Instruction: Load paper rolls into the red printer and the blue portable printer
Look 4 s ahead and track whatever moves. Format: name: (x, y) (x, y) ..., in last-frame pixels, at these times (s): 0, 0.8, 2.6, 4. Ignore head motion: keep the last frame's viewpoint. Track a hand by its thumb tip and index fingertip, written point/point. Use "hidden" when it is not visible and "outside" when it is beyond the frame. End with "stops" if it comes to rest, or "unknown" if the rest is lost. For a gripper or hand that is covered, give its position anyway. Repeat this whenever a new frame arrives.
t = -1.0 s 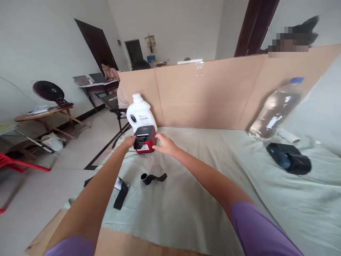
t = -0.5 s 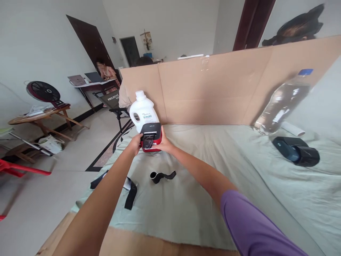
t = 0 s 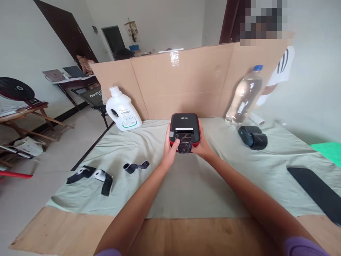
red and black printer: (185, 132) (195, 140) (192, 143) (192, 145)
left hand: (177, 137)/(170, 123) (187, 146)/(179, 135) (182, 147)/(180, 146) (179, 145)/(181, 145)
right hand: (182, 150)/(200, 117) (195, 157)/(204, 128) (192, 157)/(198, 139) (192, 155)/(198, 133)

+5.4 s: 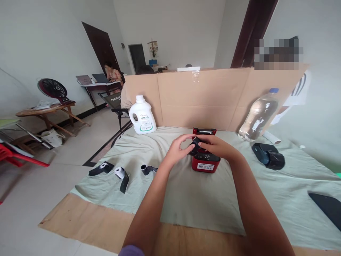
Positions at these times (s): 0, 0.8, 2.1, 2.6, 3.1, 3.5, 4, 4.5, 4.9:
black paper roll with white end: (196, 146) (194, 148) (194, 144) (190, 145) (149, 141) (145, 148) stops
thin black paper roll: (147, 169) (147, 169) (147, 169) (147, 169) (147, 169) (147, 169) (148, 171) (165, 165) (198, 150)
left hand: (193, 144)/(195, 137) (194, 144)/(192, 130) (193, 147)/(189, 146) (192, 145)/(187, 146) (154, 142)/(148, 142) (150, 147)/(144, 141) (151, 172)/(148, 167) (167, 172)/(164, 156) (199, 156)/(203, 142)
right hand: (199, 145)/(193, 142) (200, 141)/(193, 131) (197, 147)/(190, 144) (195, 139)/(188, 138) (170, 164)/(168, 169) (169, 165)/(166, 168) (172, 163)/(169, 166) (173, 160)/(172, 162) (199, 150)/(202, 153)

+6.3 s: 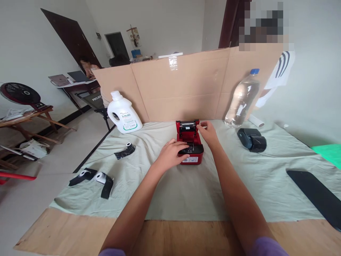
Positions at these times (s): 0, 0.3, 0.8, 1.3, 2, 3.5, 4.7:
black paper roll with white end: (127, 149) (127, 149) (127, 149) (130, 147) (125, 163) (123, 165) (123, 165)
left hand: (189, 155)/(190, 147) (188, 155)/(190, 148) (169, 142)/(169, 138) (132, 148)/(129, 142) (131, 160)/(127, 153) (180, 144)/(179, 132) (180, 145)/(180, 132)
right hand: (197, 126)/(197, 125) (201, 126)/(199, 129) (201, 140)/(201, 132) (201, 140)/(201, 133) (201, 140)/(201, 134) (199, 142)/(197, 132) (200, 143)/(198, 134)

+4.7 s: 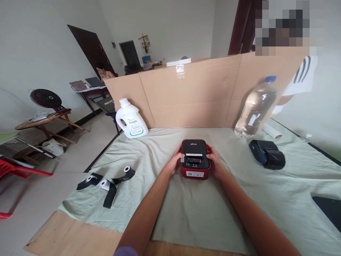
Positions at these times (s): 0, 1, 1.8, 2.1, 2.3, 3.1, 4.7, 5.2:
red and black printer: (195, 159) (197, 158) (135, 139) (136, 142) stops
blue portable printer: (267, 154) (267, 154) (267, 154) (267, 154) (267, 154) (265, 152) (189, 157) (190, 156)
left hand: (185, 156)/(185, 142) (185, 158)/(187, 147) (127, 136)/(130, 131) (128, 138)/(131, 135) (121, 137)/(120, 131) (193, 200)/(198, 185) (185, 190)/(190, 186) (184, 154)/(183, 154)
right hand: (206, 155)/(204, 145) (206, 165)/(205, 152) (128, 149)/(134, 134) (131, 150)/(136, 136) (145, 156)/(150, 143) (256, 154)/(274, 148) (196, 165)/(192, 163) (199, 164)/(198, 155)

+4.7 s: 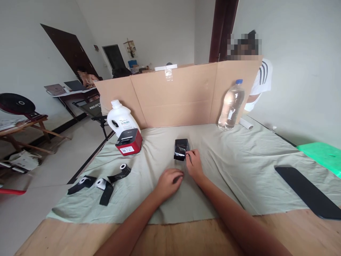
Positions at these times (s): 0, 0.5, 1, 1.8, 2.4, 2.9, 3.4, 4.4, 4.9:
blue portable printer: (181, 149) (182, 149) (182, 149) (183, 148) (185, 144) (191, 144) (195, 145) (180, 149) (180, 149)
black paper roll with white end: hidden hidden hidden hidden (182, 144) (182, 144) (183, 140) (150, 163) (144, 161)
left hand: (180, 177)/(184, 174) (176, 148)/(176, 149) (177, 145)/(175, 150) (176, 145)/(176, 148) (176, 131)/(176, 136) (181, 145)/(184, 144) (182, 142)/(184, 140) (146, 157)/(151, 160) (148, 165)/(147, 162)
right hand: (188, 155)/(184, 154) (190, 154)/(189, 147) stops

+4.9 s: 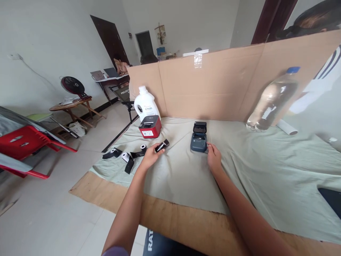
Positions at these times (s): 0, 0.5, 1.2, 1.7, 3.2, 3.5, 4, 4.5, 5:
black paper roll with white end: (143, 149) (143, 149) (143, 149) (143, 149) (184, 148) (189, 145) (198, 137) stops
black paper roll with white end: (162, 146) (140, 163) (145, 159) (140, 161) stops
left hand: (165, 150)/(164, 148) (145, 163)/(142, 159) (146, 163)/(143, 154) (144, 163)/(137, 154) (185, 151)/(182, 144) (188, 150)/(181, 140) (199, 146)/(191, 138) (199, 148)/(193, 140) (200, 148)/(194, 139)
right hand: (210, 145)/(206, 143) (209, 146)/(205, 143) (209, 146)/(205, 143) (209, 146)/(205, 143) (191, 148)/(188, 147) (195, 145)/(192, 140) (204, 136)/(201, 132) (204, 137)/(201, 134) (205, 133)/(207, 128)

